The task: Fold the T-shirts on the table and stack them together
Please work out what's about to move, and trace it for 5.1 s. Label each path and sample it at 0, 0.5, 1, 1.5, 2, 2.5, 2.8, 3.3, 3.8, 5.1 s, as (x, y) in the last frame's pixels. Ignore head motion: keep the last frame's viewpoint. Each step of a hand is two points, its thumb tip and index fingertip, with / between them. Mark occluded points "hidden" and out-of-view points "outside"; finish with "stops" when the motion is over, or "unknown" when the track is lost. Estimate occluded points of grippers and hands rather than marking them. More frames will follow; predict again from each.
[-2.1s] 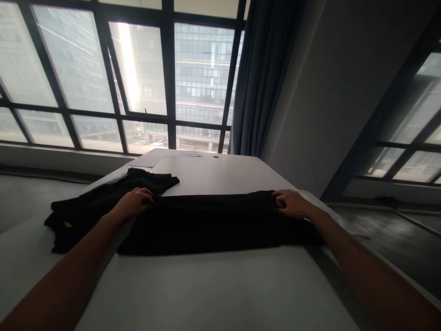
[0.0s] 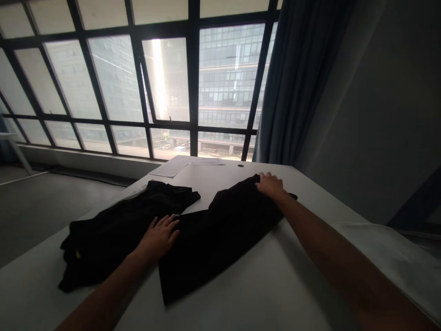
black T-shirt with pink lettering: (217, 230) (223, 232) (233, 256) (276, 278) (283, 297) (284, 304) (279, 314) outside (294, 304) (274, 275)
left hand: (177, 232)/(179, 222) (170, 225)/(173, 218) (172, 264)/(187, 248) outside/(250, 310) outside outside outside outside (253, 282)/(247, 270) (222, 284)/(237, 289)
right hand: (256, 185)/(261, 177) (247, 263)/(238, 243) (284, 273)/(273, 267) (314, 288)/(306, 257) outside/(320, 315) outside outside outside (368, 316)/(349, 289) (333, 301)/(311, 282)

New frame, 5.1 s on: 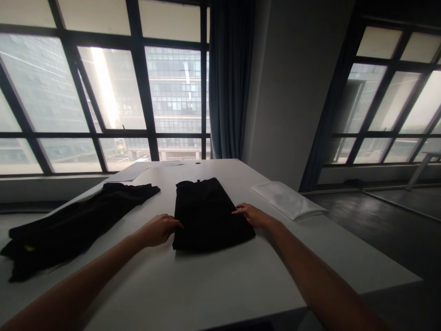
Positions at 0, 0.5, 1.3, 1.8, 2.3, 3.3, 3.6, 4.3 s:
black T-shirt with pink lettering: (208, 215) (203, 222) (205, 222) (206, 223) (206, 225) (197, 212) stops
left hand: (173, 228)/(185, 230) (205, 234)/(203, 217) (183, 230)/(185, 215) (168, 242)/(183, 234) (171, 238)/(179, 240) (179, 222)/(176, 210) (172, 225)/(167, 217) (170, 226)/(167, 219)
right hand: (240, 218)/(231, 214) (210, 230)/(207, 213) (223, 216)/(225, 206) (245, 224)/(229, 212) (238, 218)/(236, 223) (222, 208)/(219, 201) (222, 209)/(224, 203) (224, 213)/(224, 206)

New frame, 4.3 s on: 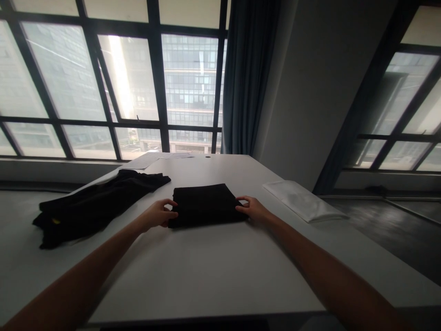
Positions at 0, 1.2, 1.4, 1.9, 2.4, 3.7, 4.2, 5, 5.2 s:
black T-shirt with pink lettering: (207, 205) (204, 206) (201, 202) (202, 198) (203, 194) (200, 193) (236, 193) (287, 192) (287, 192)
left hand: (181, 215)/(177, 208) (191, 217)/(194, 208) (198, 201)/(197, 196) (196, 197)/(192, 190) (198, 200)/(198, 192) (179, 209)/(176, 200) (180, 213)/(177, 203) (137, 193)/(131, 188) (125, 191)/(122, 190)
right hand: (235, 208)/(234, 200) (226, 214)/(224, 204) (213, 205)/(213, 198) (204, 194)/(209, 187) (209, 191)/(212, 187) (240, 188)/(240, 186) unknown

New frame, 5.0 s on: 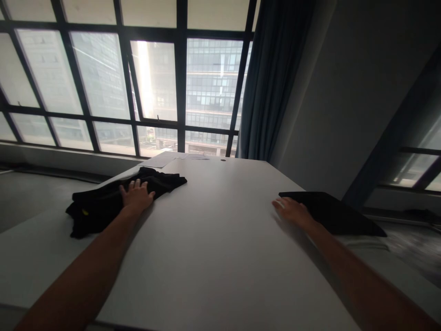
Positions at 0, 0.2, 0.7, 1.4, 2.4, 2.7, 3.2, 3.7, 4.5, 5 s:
black T-shirt with white Nike logo: (121, 197) (123, 197) (207, 226) (237, 222) (217, 211) (220, 207) (216, 220) (219, 221) (211, 218) (212, 207)
left hand: (156, 193)/(151, 186) (146, 189)/(142, 188) (226, 250)/(232, 240) (212, 217)/(208, 210) (176, 235)/(188, 213) (181, 222)/(185, 220) (186, 217)/(180, 216) (164, 181)/(166, 180) (179, 208)/(181, 201) (175, 205)/(174, 197)
right hand: (275, 202)/(276, 201) (248, 210)/(250, 209) (236, 229)/(227, 214) (250, 223)/(242, 218) (270, 222)/(265, 215) (283, 220)/(280, 215) (298, 193)/(295, 193) (256, 143)/(258, 142) (250, 208)/(256, 200) (242, 209)/(249, 202)

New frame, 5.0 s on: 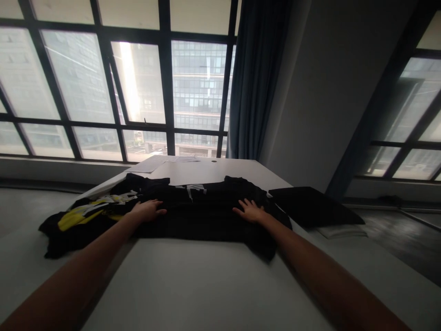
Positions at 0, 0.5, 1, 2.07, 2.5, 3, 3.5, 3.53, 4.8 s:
black T-shirt with white Nike logo: (203, 210) (200, 210) (201, 203) (203, 211) (208, 219) (211, 222) (210, 223) (210, 224) (206, 212)
left hand: (165, 211)/(163, 203) (155, 227)/(159, 217) (152, 218)/(155, 209) (138, 231)/(147, 224) (139, 221)/(142, 222) unknown
right hand: (233, 209)/(240, 201) (268, 223)/(258, 221) (258, 224)/(253, 211) (285, 233)/(271, 224) (280, 225)/(281, 230) (277, 215)/(278, 221) (281, 231)/(271, 215) (278, 230)/(270, 218) (257, 218)/(258, 209)

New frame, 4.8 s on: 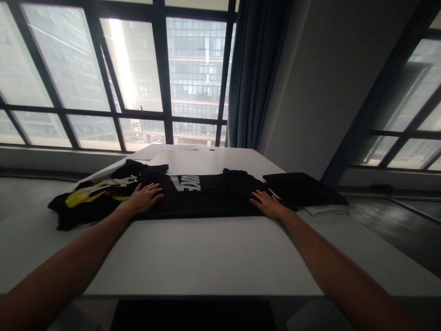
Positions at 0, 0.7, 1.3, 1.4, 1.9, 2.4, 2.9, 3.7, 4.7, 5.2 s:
black T-shirt with white Nike logo: (203, 195) (207, 198) (210, 228) (209, 234) (202, 236) (205, 199) (204, 200) (203, 199) (207, 190) (205, 191)
left hand: (164, 196)/(164, 191) (169, 210)/(171, 199) (158, 208)/(160, 200) (157, 202)/(158, 197) (147, 197)/(151, 194) (147, 190)/(153, 189) (146, 197)/(150, 196) (148, 214)/(150, 197) (143, 192)/(143, 193) (145, 191)/(142, 190)
right hand: (251, 200)/(253, 193) (255, 200)/(258, 196) (258, 209)/(261, 205) (256, 202)/(260, 201) (243, 188)/(237, 183) (256, 185)/(251, 183) (263, 193)/(253, 191) (260, 199)/(255, 193) (274, 201)/(272, 201) (269, 200)/(269, 194)

